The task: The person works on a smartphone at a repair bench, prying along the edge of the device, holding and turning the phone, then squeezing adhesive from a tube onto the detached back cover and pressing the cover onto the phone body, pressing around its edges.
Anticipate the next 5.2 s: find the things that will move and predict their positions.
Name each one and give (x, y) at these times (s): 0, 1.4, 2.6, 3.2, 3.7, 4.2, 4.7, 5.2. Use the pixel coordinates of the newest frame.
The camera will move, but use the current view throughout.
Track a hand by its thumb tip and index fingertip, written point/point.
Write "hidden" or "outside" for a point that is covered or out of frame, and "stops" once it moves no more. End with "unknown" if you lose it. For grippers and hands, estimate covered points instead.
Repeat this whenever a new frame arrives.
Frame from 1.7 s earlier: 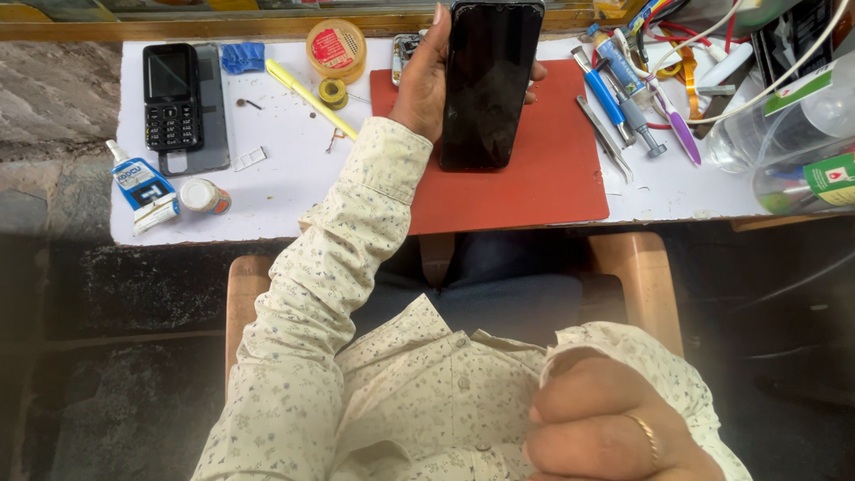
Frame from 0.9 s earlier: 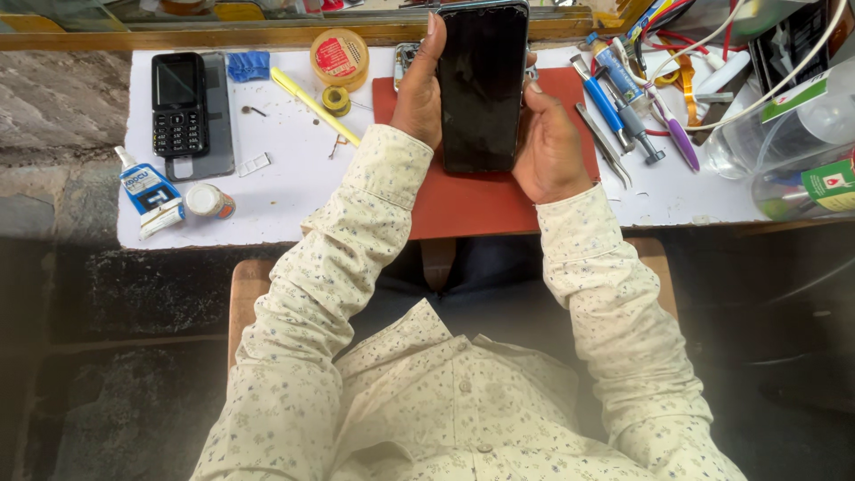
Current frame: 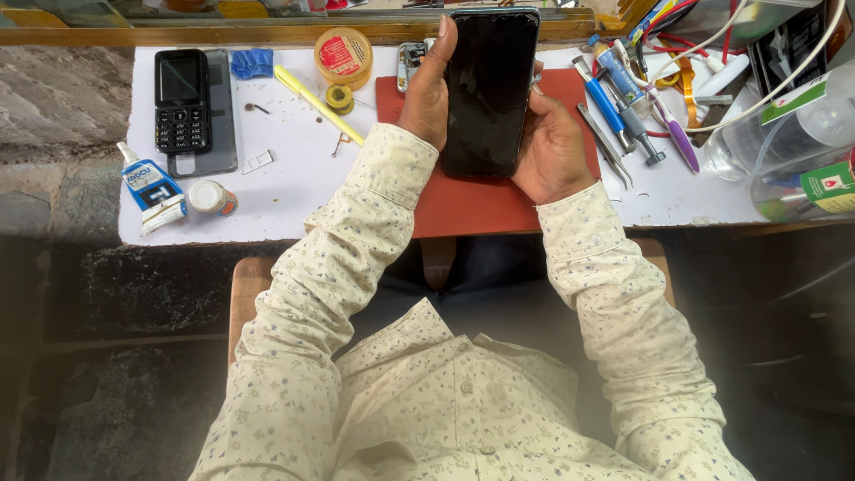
left hand: (444, 23)/(511, 30) (442, 21)/(512, 32) (441, 27)/(474, 11) (444, 25)/(499, 29) (443, 28)/(492, 21) (443, 32)/(466, 12) (441, 35)/(463, 13) (439, 34)/(456, 9)
right hand: (538, 91)/(502, 73) (536, 90)/(500, 75) (537, 89)/(507, 68) (544, 99)/(537, 66) (537, 102)/(532, 63) (539, 108)/(531, 65) (544, 113)/(538, 66) (547, 119)/(530, 80)

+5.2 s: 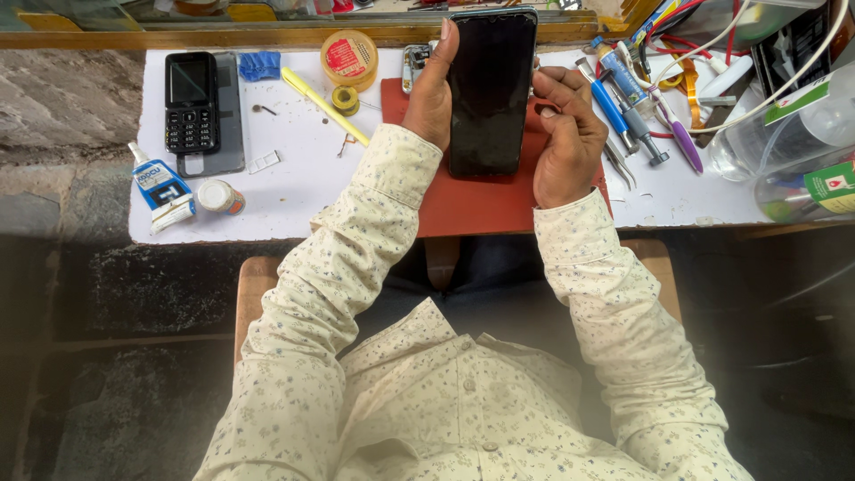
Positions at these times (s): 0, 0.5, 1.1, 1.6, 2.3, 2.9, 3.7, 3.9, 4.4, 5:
left hand: (444, 37)/(461, 13) (445, 36)/(466, 16) (447, 31)/(499, 31) (449, 29)/(505, 36) (447, 30)/(501, 31) (448, 34)/(499, 32) (444, 37)/(479, 21) (442, 34)/(476, 19) (443, 33)/(475, 16) (445, 31)/(486, 23)

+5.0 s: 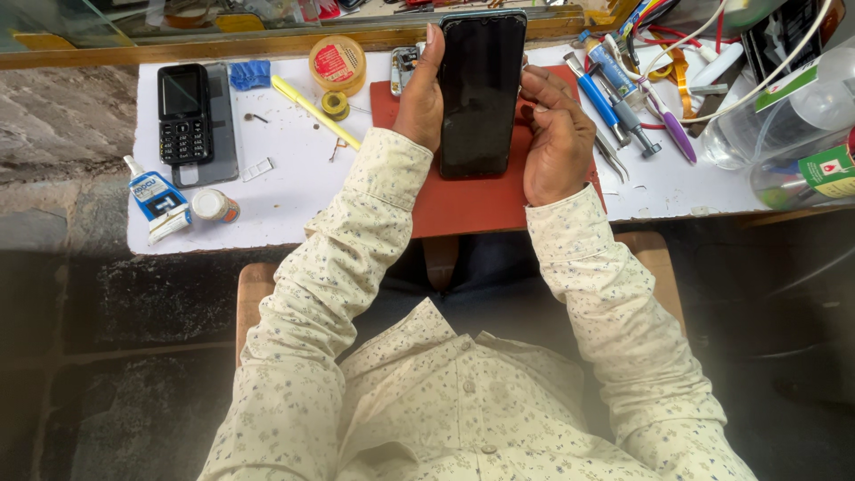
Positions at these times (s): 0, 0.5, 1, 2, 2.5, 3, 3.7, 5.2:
left hand: (431, 34)/(472, 23) (431, 33)/(473, 22) (431, 39)/(460, 22) (430, 43)/(447, 22) (432, 44)/(452, 25) (433, 39)/(461, 24) (431, 33)/(470, 22) (430, 36)/(469, 24)
right hand: (544, 114)/(526, 81) (548, 112)/(531, 74) (541, 116)/(528, 66) (536, 117)/(526, 66) (535, 118)/(524, 69) (536, 117)/(525, 67) (542, 145)/(524, 101) (540, 146)/(523, 99)

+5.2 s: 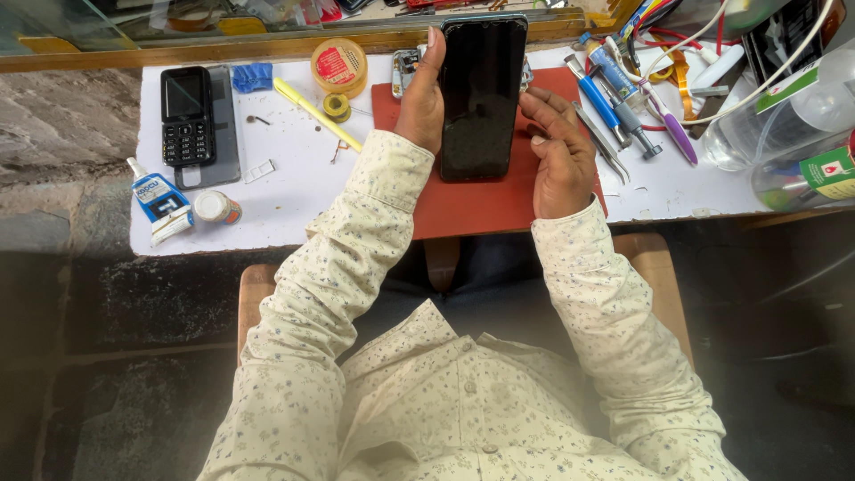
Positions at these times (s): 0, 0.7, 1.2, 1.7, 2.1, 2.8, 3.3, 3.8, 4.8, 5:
smartphone with iridescent blue back: (481, 99) (481, 99) (481, 99) (482, 99) (480, 99) (481, 99) (483, 101) (489, 136) (481, 183) (482, 182)
left hand: (432, 39)/(470, 26) (430, 42)/(451, 23) (432, 39)/(467, 24) (432, 39)/(467, 24) (431, 39)/(468, 29) (433, 36)/(468, 24) (434, 40)/(476, 31) (441, 116)/(457, 72) (437, 224)/(427, 153) (437, 225)/(427, 153)
right hand: (541, 148)/(524, 102) (541, 147)/(524, 101) (542, 146)/(524, 101) (542, 146)/(524, 101) (537, 148)/(520, 100) (539, 146)/(524, 102) (487, 153)/(493, 122) (542, 164)/(536, 141) (553, 150)/(562, 130) (535, 123)/(548, 93)

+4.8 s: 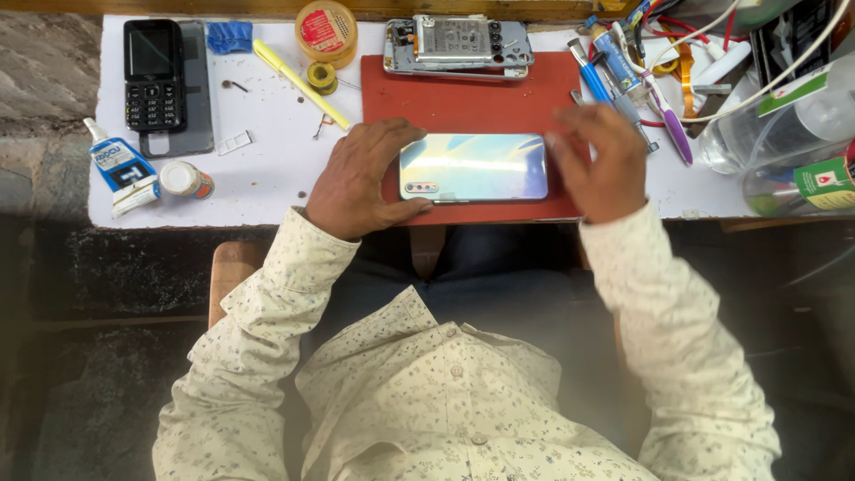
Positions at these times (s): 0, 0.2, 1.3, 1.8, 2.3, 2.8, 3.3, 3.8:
right hand: (550, 138)/(560, 117) (532, 107)/(548, 76) (568, 71)/(564, 68) (661, 106)/(664, 96) (655, 100)/(645, 85) (611, 55)/(603, 50) (549, 80)/(549, 70) (696, 43)/(697, 30)

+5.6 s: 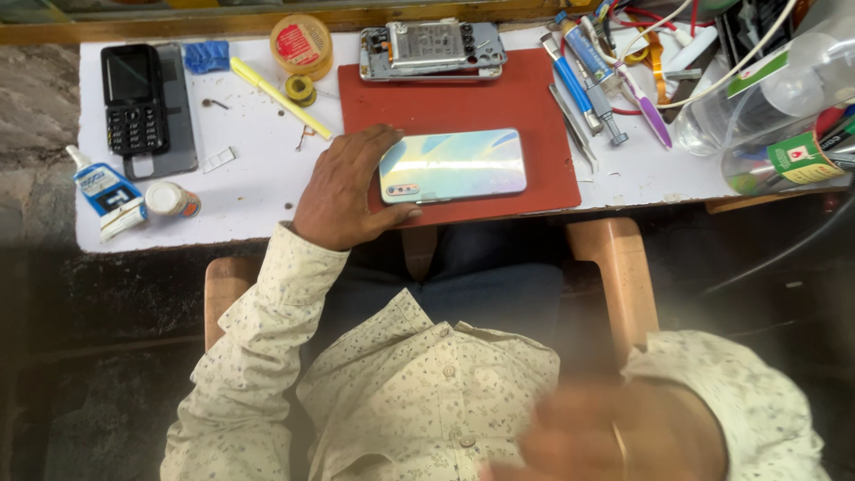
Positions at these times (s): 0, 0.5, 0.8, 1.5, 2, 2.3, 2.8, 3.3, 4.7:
smartphone with iridescent blue back: (453, 166) (455, 163) (468, 137) (430, 139) (436, 140) (437, 140) (455, 131) (463, 110) (456, 83)
left hand: (410, 213)/(396, 134) (412, 214)/(402, 137) (428, 193)/(406, 115) (409, 127)/(414, 83) (408, 118)/(398, 89) (411, 122)/(398, 91) (428, 106)/(438, 91) (441, 86)/(444, 55) (412, 18)/(433, 0)

